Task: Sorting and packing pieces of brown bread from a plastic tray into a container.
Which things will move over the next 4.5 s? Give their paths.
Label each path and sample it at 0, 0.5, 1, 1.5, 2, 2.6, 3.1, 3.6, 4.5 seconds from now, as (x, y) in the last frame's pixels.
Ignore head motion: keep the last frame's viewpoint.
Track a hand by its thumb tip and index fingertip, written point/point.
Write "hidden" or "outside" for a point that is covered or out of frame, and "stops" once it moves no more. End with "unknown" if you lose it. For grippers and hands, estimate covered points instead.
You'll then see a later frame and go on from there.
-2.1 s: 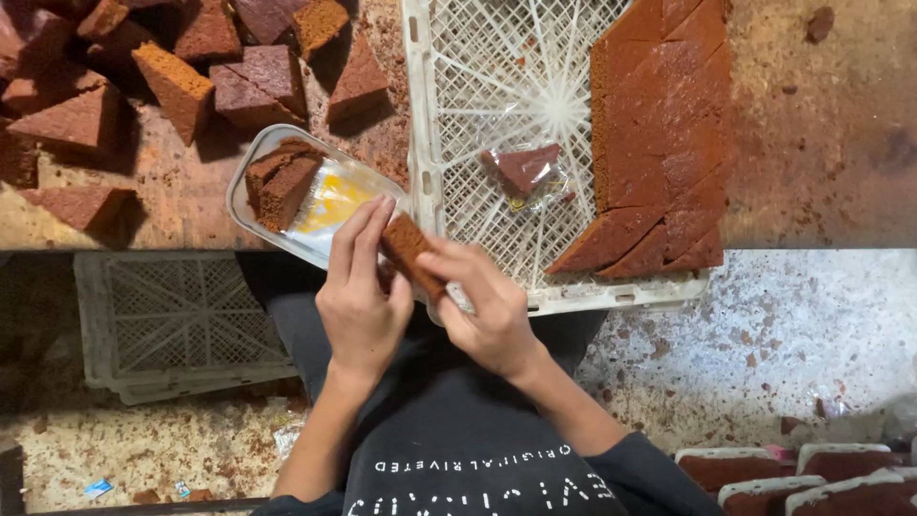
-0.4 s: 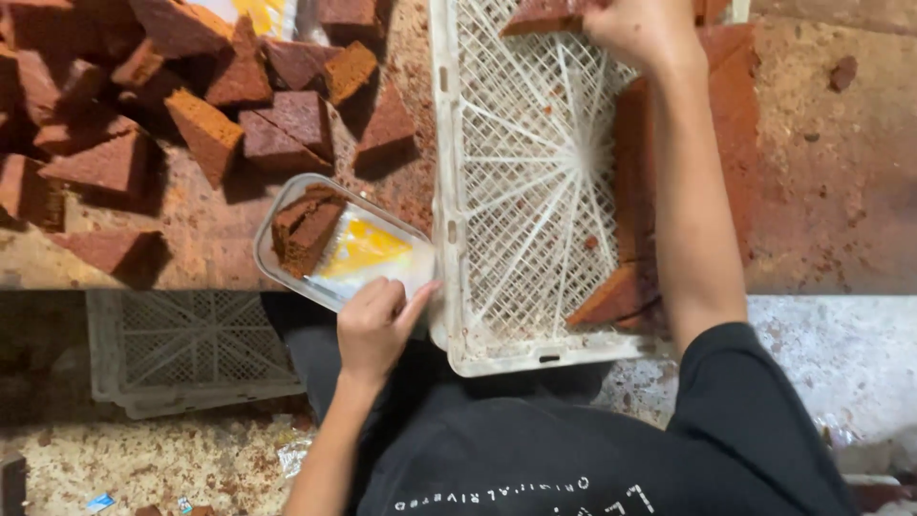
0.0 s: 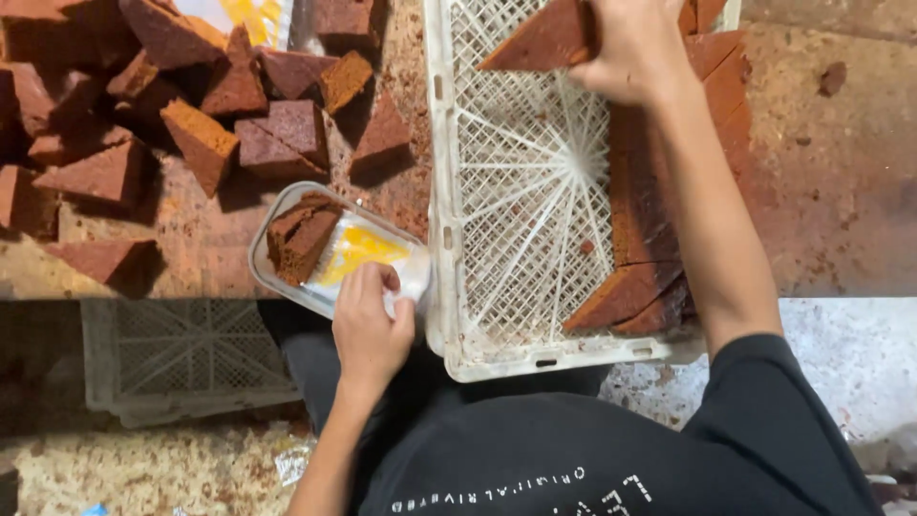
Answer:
brown bread wedge: hidden hidden (619, 201) (585, 236) (445, 325) (458, 279) hidden hidden hidden
brown bread wedge: hidden hidden (585, 162) (494, 212) (494, 212) (494, 212) (494, 212) (502, 229) (452, 268)
brown bread wedge: (537, 43) (486, 204) (551, 295) stops
clear bag with yellow print: (361, 258) (364, 267) (368, 258) (358, 275) (345, 258) (450, 290) hidden hidden hidden
clear bag with yellow print: hidden hidden hidden hidden hidden (358, 300) (357, 276) (362, 269) (456, 298)
left hand: (397, 298)/(391, 288) (400, 291)/(408, 287) (388, 290)/(402, 283) (399, 297)/(418, 272) (413, 309)/(425, 259) (483, 351)/(508, 326) (423, 293)/(410, 297) (409, 275)/(379, 313) (482, 346)/(502, 324)
right hand: (565, 76)/outside (517, 198)/(504, 173) (637, 164)/(613, 155) (598, 234)/(629, 181) (464, 347)/(464, 335) (490, 316)/(504, 293) (532, 189)/(536, 138) (515, 249)/(511, 227) (464, 296)/(475, 265)

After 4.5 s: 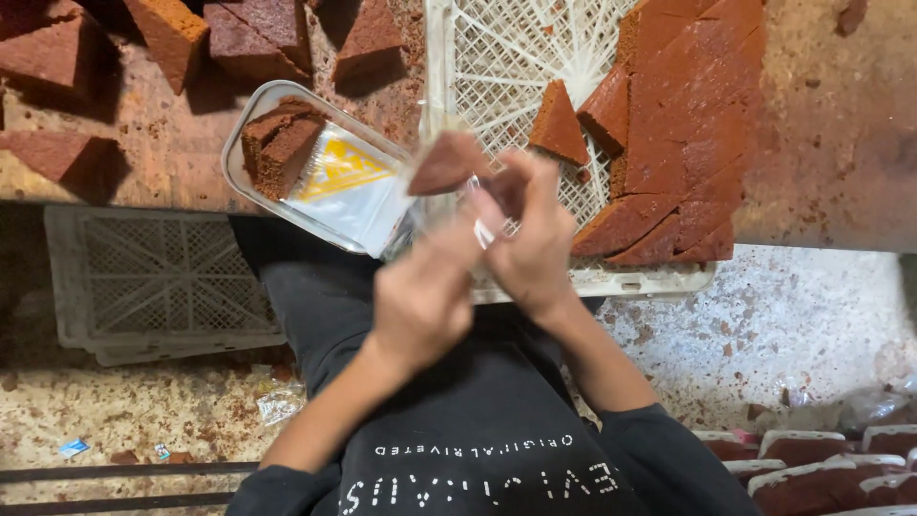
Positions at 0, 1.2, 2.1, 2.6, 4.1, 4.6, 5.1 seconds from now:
brown bread wedge: (559, 126) (439, 207) (461, 223) hidden hidden hidden hidden
brown bread wedge: (605, 112) (605, 112) (605, 112) (609, 106) (507, 178) hidden hidden
brown bread wedge: (605, 232) (605, 232) (605, 232) (605, 232) (605, 232) (614, 229) (623, 227)
clear bag with yellow print: (347, 178) (349, 168) (475, 235) hidden hidden hidden hidden
clear bag with yellow print: hidden hidden (355, 186) (354, 179) (519, 206) hidden hidden
left hand: (475, 254)/(498, 225) (381, 217)/(398, 175) (513, 314)/(548, 285) (413, 216)/(407, 203) (505, 294)/(550, 260) (414, 205)/(387, 221) (420, 194)/(376, 227)
right hand: (458, 196)/(472, 160) (442, 228)/(467, 184) (495, 232)/(477, 205) (567, 118)/(583, 96) (505, 206)/(514, 171) (591, 218)/(611, 198) (588, 235)/(623, 221)

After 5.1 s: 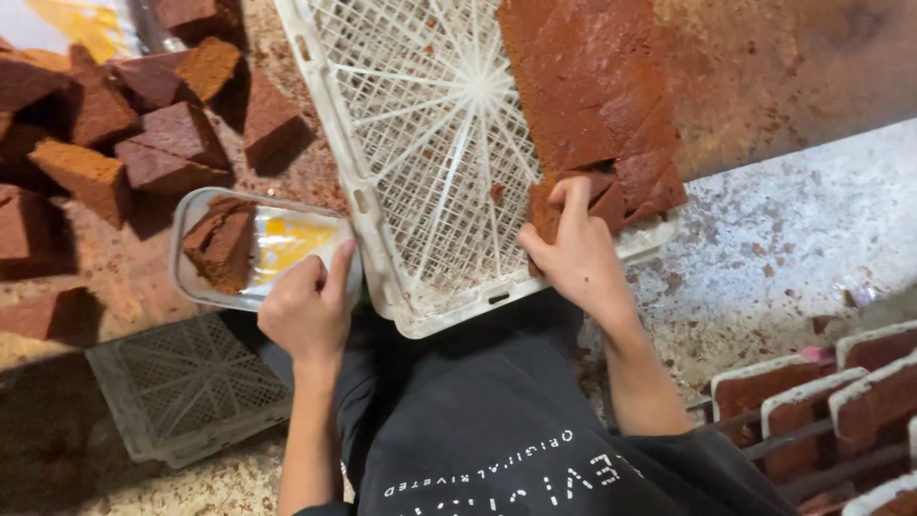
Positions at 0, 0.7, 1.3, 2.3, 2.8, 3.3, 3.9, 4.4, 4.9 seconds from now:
brown bread wedge: (573, 193) (543, 186) (368, 275) hidden hidden hidden hidden hidden hidden
brown bread wedge: (546, 212) (513, 193) (551, 181) (511, 191) (526, 180) (397, 255) (468, 99) hidden hidden
brown bread wedge: hidden hidden hidden hidden hidden (588, 135) (588, 135) (582, 131) (481, 180)
clear bag with yellow print: (298, 247) (311, 240) (322, 217) hidden hidden hidden hidden hidden hidden
clear bag with yellow print: hidden hidden hidden (309, 249) (307, 246) (311, 237) (462, 115) hidden hidden
left hand: (353, 243)/(324, 286) (322, 272)/(311, 267) (349, 248)/(319, 215) (358, 255)/(336, 265) (317, 278)/(311, 265) (344, 273)/(343, 230) (388, 283)/(393, 267) (360, 264)/(345, 269) (348, 264)/(320, 299)
right hand: (521, 229)/(551, 203) (537, 179)/(512, 181) (385, 313)/(367, 286) (527, 207)/(501, 176) (505, 195)/(533, 170) (414, 286)/(427, 248) (486, 162)/(476, 127) (517, 159)/(557, 135) (481, 200)/(490, 206)

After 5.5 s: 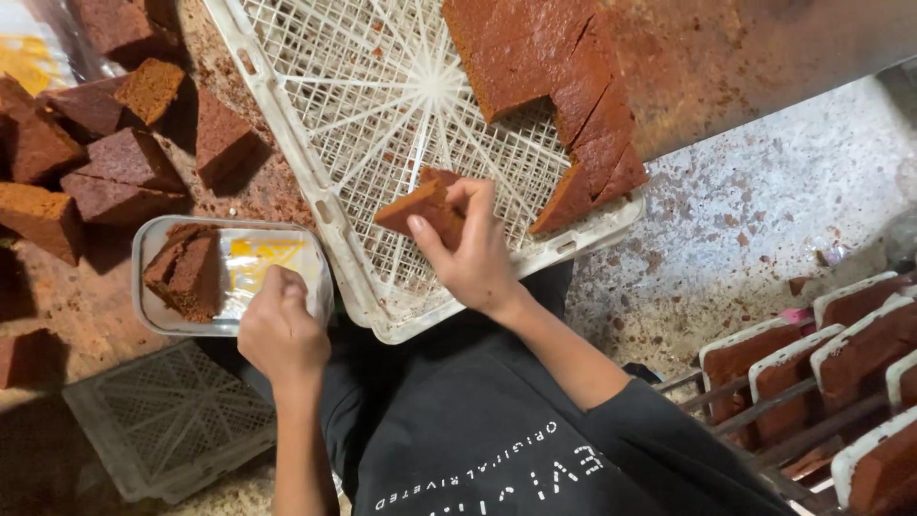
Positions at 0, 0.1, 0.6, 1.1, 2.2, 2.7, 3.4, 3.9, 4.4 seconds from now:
brown bread wedge: (420, 212) (426, 190) (342, 281) (368, 301) hidden hidden hidden hidden hidden
brown bread wedge: (438, 178) (438, 178) (438, 178) (438, 178) (459, 197) (395, 211) (396, 186) (438, 180) (436, 183)
clear bag with yellow print: (266, 265) (269, 266) (259, 267) (371, 308) hidden hidden hidden hidden hidden
left hand: (291, 291)/(293, 295) (294, 300)/(281, 278) (303, 296)/(300, 253) (404, 338)/(415, 305) (283, 303)/(267, 287) (286, 309)/(293, 272) (290, 289)/(290, 260) (277, 300)/(275, 287) (290, 265)/(281, 306)
right hand: (413, 217)/(445, 199) (425, 206)/(455, 189) (359, 306)/(357, 257) (385, 269)/(359, 265) (456, 201)/(479, 185) (418, 230)/(423, 194) (407, 216)/(418, 186) (444, 201)/(466, 173) (441, 202)/(463, 171)

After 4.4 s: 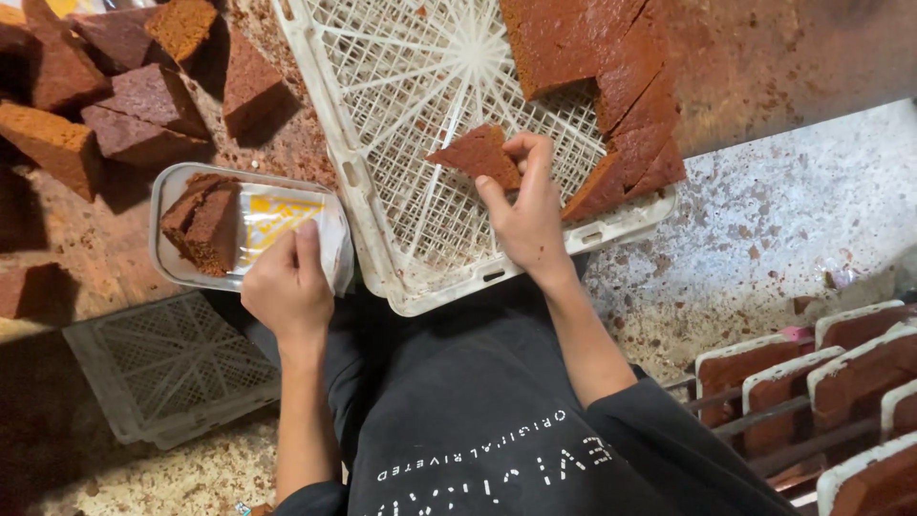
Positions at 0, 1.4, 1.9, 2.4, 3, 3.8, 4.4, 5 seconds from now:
brown bread wedge: (477, 155) (481, 158) (369, 266) (413, 248) hidden hidden hidden hidden
brown bread wedge: hidden hidden (558, 70) (558, 70) (548, 64) (479, 145) (367, 240) (458, 144)
clear bag with yellow print: (287, 224) (286, 229) (287, 224) (430, 267) hidden hidden hidden hidden
clear bag with yellow print: hidden hidden hidden (289, 239) (284, 230) (287, 225) (283, 224) (453, 175)
left hand: (315, 224)/(301, 265) (305, 266)/(291, 275) (334, 266)/(330, 226) (446, 308)/(465, 285) (341, 245)/(322, 258) (335, 246)/(315, 285) (320, 257)/(318, 211) (390, 285)/(397, 262)
right hand: (477, 175)/(504, 146) (485, 179)/(514, 153) (384, 292)/(377, 258) (432, 223)/(411, 214) (488, 101)/(520, 69) (465, 167)/(498, 166) (394, 269)/(405, 218) (486, 176)/(465, 146)

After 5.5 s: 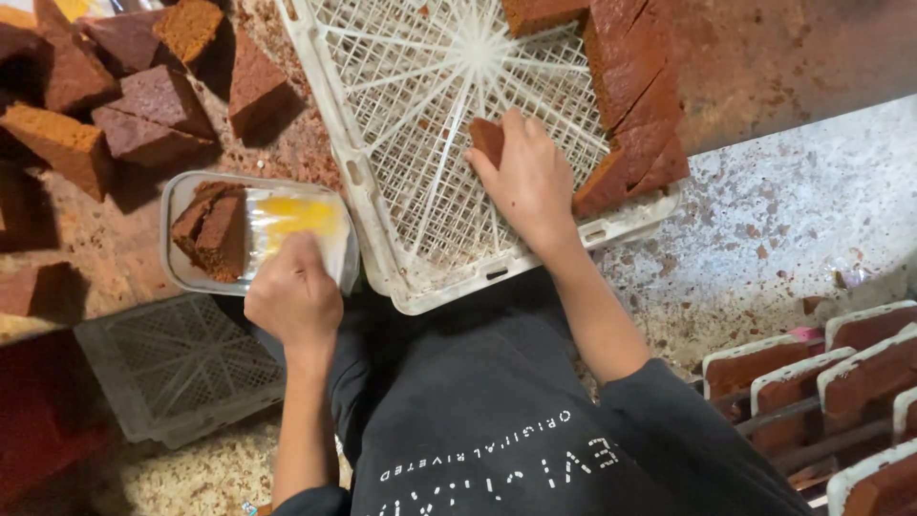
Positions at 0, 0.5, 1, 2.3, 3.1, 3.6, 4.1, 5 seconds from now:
white plastic lattice tray: (479, 50) (479, 50) (479, 50) (479, 50) (480, 27) (473, 49) (464, 40) (464, 40)
brown bread wedge: (487, 140) (454, 155) (462, 161) (401, 136) hidden hidden hidden hidden
brown bread wedge: hidden hidden hidden hidden (439, 117) (437, 119) (421, 108) (441, 157)
scored brown bread slab: (633, 86) (633, 86) (633, 86) (633, 86) (633, 86) (556, 40) (488, 49) (488, 49)
clear bag with yellow print: (298, 225) (291, 221) (288, 223) (416, 138) hidden hidden hidden hidden
left hand: (316, 235)/(302, 268) (322, 231)/(325, 272) (327, 266)/(328, 242) (462, 221)/(488, 175) (481, 263)/(512, 198) (486, 267)/(510, 211) (343, 225)/(338, 225) (305, 238)/(307, 258)
right hand: (467, 159)/(499, 139) (448, 166)/(472, 142) (467, 162)/(495, 154) (429, 106)/(429, 77) outside (527, 74)/(567, 29) (381, 179)/(403, 123) (424, 168)/(463, 126)

